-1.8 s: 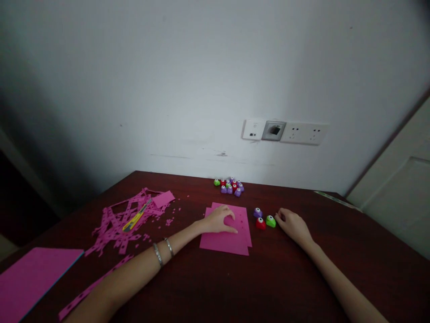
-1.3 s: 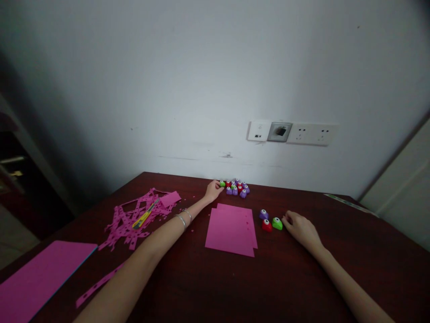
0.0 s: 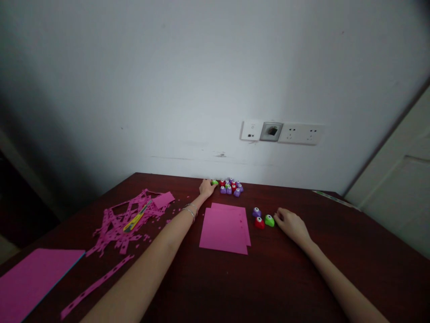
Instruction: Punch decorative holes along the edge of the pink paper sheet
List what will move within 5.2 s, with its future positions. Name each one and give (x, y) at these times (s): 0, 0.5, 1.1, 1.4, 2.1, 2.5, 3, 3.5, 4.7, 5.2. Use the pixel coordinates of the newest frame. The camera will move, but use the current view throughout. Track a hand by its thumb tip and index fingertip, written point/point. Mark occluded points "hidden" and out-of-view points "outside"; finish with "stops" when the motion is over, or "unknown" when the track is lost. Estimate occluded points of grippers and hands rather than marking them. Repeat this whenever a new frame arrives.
green craft punch: (214, 183) (210, 173) (237, 198) (244, 205) (247, 209) (252, 210) (251, 212) (251, 224) stops
left hand: (218, 185)/(214, 185) (213, 175)/(210, 176) (236, 202)/(235, 200) (244, 211)/(242, 208) (248, 218)/(245, 212) (219, 196)/(218, 189) (210, 216)/(209, 207) (209, 216)/(208, 211) (210, 201)/(209, 201) (211, 202)/(210, 202)
right hand: (277, 216)/(280, 221) (277, 214)/(280, 220) (270, 203)/(268, 199) (251, 210)/(250, 202) (247, 217)/(245, 213) (253, 216)/(253, 212) (252, 218)/(254, 216) (253, 228)/(255, 228) stops

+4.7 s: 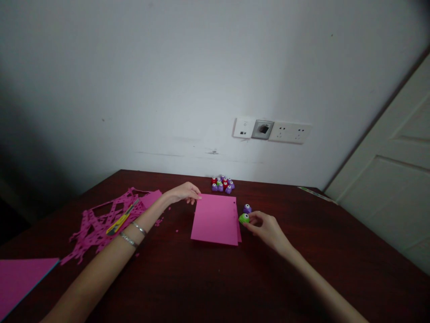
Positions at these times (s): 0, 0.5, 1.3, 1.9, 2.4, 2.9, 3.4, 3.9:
green craft punch: (244, 219) (243, 220) (241, 223) (237, 226) stops
left hand: (201, 199)/(200, 199) (202, 200)/(201, 200) (202, 200)/(201, 200) (202, 204)/(202, 203) (215, 224)/(218, 206) (222, 224)/(222, 216) (219, 222)/(219, 220) (219, 217)/(218, 217)
right hand: (244, 223)/(246, 221) (243, 224)/(246, 223) (242, 227)/(241, 223) (238, 229)/(236, 225) (239, 231)/(235, 222) (244, 226)/(241, 220) (239, 229)/(238, 225) (239, 226)/(239, 224)

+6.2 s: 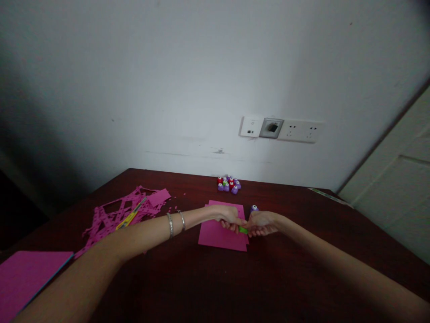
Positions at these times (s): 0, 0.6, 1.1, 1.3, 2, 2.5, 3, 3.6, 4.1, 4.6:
green craft punch: (243, 230) (243, 228) (243, 228) (243, 227) (244, 227) (254, 227) stops
left hand: (251, 227)/(236, 233) (250, 228)/(235, 231) (229, 231)/(227, 223) (228, 233)/(227, 223) (228, 232)/(227, 222) (228, 232)/(227, 222) (228, 233)/(227, 222) (229, 229)/(226, 222) (229, 228)/(227, 223) (224, 194)/(220, 186)
right hand: (239, 228)/(249, 235) (241, 226)/(250, 234) (237, 225)/(252, 232) (237, 222)/(251, 228) (245, 235)/(244, 229) (259, 236)/(259, 231) (264, 236)/(260, 229) (268, 207)/(269, 213) stops

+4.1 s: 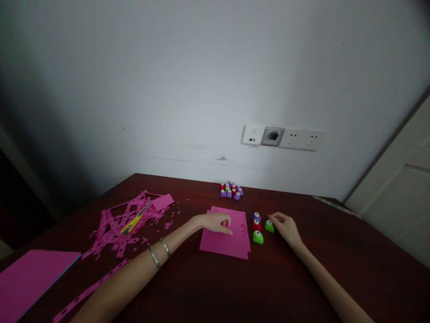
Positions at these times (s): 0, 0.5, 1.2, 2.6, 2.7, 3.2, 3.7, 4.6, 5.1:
purple craft punch: (223, 194) (223, 194) (223, 193) (223, 186) (223, 182) (227, 200) (236, 213) (242, 216) (244, 231)
left hand: (231, 235)/(229, 230) (226, 201)/(222, 192) (224, 197)/(221, 193) (224, 190)/(221, 188) (225, 186)/(222, 185) (227, 206)/(225, 200) (237, 220)/(235, 212) (241, 225)/(239, 216) (224, 217)/(223, 207)
right hand: (269, 216)/(271, 222) (271, 214)/(271, 220) (271, 213)/(272, 219) (271, 214)/(272, 221) (270, 214)/(272, 221) (270, 214)/(271, 220) (251, 214)/(249, 210) (243, 225)/(242, 219) (244, 239)/(245, 236)

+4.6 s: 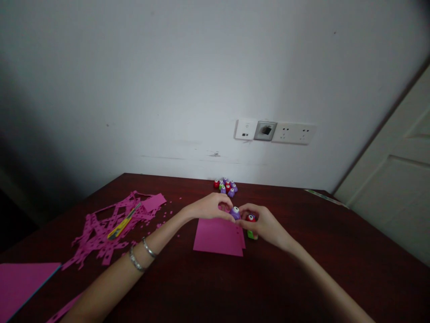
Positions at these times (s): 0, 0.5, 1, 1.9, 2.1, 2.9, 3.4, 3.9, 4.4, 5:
purple craft punch: (236, 214) (238, 229) (245, 226) (248, 230) (246, 229) (247, 227) (244, 231) (242, 232) (239, 233) (239, 235)
pink paper sheet with punched holes: (218, 231) (218, 231) (219, 230) (217, 226) (217, 224) (219, 222) (218, 222) (218, 222) (218, 226) (217, 229)
left hand: (235, 223)/(233, 214) (217, 216)/(217, 205) (206, 218)/(204, 208) (207, 208)/(204, 209) (207, 205)/(203, 206) (206, 204)/(204, 205) (206, 204)/(203, 205) (206, 205)/(203, 206) (207, 208)/(203, 209) (219, 241)/(223, 213)
right hand: (237, 223)/(235, 216) (238, 237)/(239, 234) (244, 233)/(246, 232) (250, 236)/(249, 234) (247, 235)/(248, 234) (247, 232)/(249, 231) (246, 236)/(245, 232) (246, 237)/(242, 231) stops

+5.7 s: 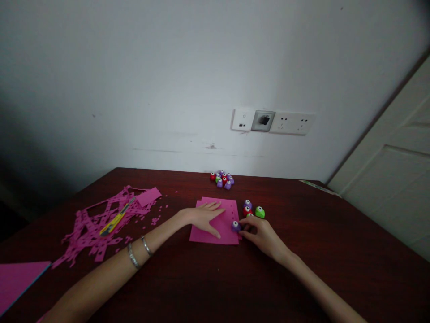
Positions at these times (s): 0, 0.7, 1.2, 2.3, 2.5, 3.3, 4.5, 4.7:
left hand: (218, 239)/(225, 208) (222, 211)/(221, 201) (234, 212)/(225, 225) (242, 222)/(228, 239) (242, 222)/(227, 239) (242, 222)/(229, 239) (243, 221)/(228, 238) (242, 221)/(226, 236)
right hand: (242, 231)/(237, 225) (241, 216)/(249, 228) (233, 217)/(245, 234) (233, 222)/(244, 237) (232, 224)/(245, 235) (233, 227)/(244, 231) stops

